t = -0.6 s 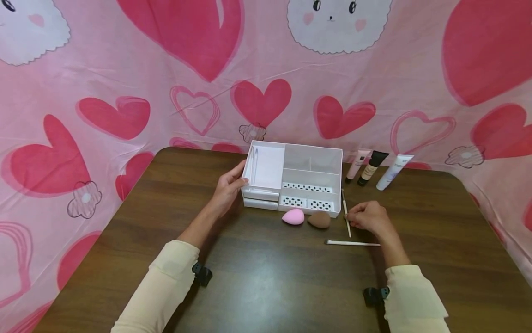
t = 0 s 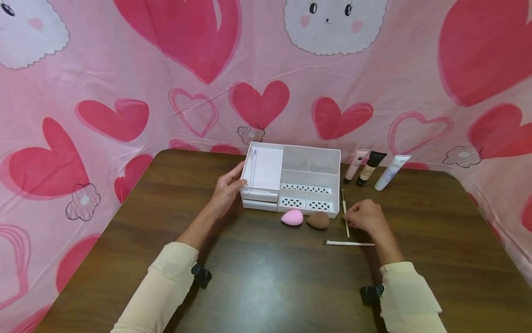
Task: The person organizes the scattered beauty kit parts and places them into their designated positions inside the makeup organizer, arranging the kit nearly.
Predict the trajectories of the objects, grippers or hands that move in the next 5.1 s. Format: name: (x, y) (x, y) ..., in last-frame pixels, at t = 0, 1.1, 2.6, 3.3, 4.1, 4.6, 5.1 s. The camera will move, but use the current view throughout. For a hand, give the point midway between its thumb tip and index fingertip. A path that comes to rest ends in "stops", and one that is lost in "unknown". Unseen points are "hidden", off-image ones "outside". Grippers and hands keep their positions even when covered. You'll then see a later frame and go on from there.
cream-handled makeup brush with long dark tip: (345, 214) (346, 213) (343, 200) (336, 193) (319, 183) (311, 175) (299, 170)
right hand: (347, 220) (347, 220) (345, 205) (337, 199) (322, 187) (313, 179) (300, 175)

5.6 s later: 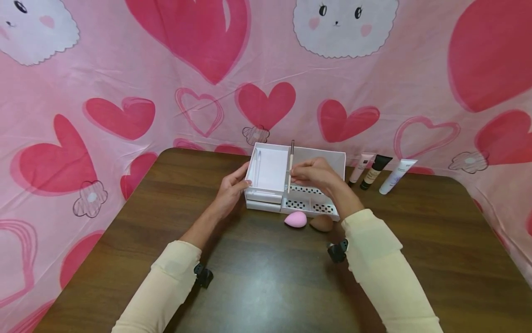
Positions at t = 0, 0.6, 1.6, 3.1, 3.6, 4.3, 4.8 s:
cream-handled makeup brush with long dark tip: (290, 168) (279, 162) (273, 164) (260, 167) stops
right hand: (291, 172) (278, 165) (271, 169) (322, 185) (344, 212) (355, 233) (352, 249)

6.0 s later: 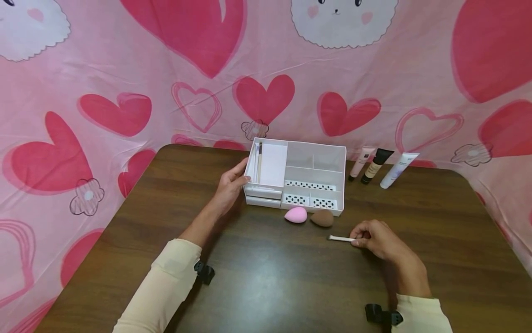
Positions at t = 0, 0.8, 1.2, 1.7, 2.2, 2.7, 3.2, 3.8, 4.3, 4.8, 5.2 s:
white-handled makeup brush with small tip: (356, 240) (353, 234) (349, 230) (343, 220) (334, 201) (324, 187) (316, 180) (313, 176) (312, 169) (314, 175) (311, 181)
right hand: (353, 244) (352, 239) (350, 234) (344, 223) (336, 205) (322, 188) (315, 181) (309, 176) (310, 170) (312, 176) (309, 181)

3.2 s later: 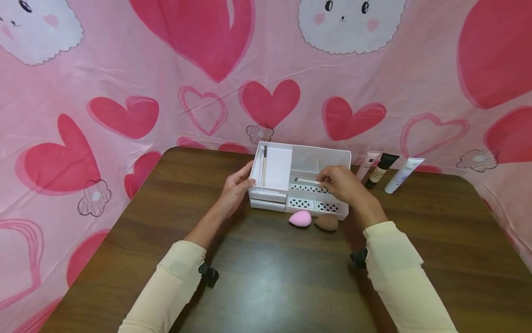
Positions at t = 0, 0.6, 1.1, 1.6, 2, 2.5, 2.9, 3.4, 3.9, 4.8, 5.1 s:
white-handled makeup brush with small tip: (321, 183) (317, 180) (317, 173) (318, 179) (316, 184) stops
right hand: (319, 184) (314, 180) (315, 173) (317, 179) (313, 185) (313, 187) (314, 186) (326, 194) (335, 213) (335, 223) (324, 223)

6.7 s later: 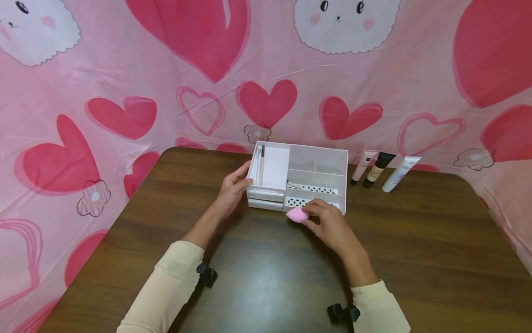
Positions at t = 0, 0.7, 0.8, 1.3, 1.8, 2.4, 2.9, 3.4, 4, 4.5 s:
pink makeup sponge: (298, 215) (303, 205) stops
right hand: (301, 218) (308, 209) (308, 207) (308, 201) (306, 203) (306, 203) (310, 204) (320, 212) (324, 224) (323, 226)

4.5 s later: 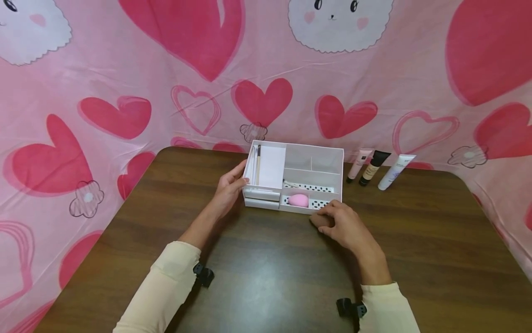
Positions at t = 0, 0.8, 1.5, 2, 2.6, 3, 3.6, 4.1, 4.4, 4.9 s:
brown makeup sponge: (320, 220) (319, 221) (321, 213) (325, 203) stops
right hand: (319, 225) (319, 223) (325, 214) (329, 204) (329, 203) (329, 203) (328, 204) (330, 204) (344, 199) (407, 167)

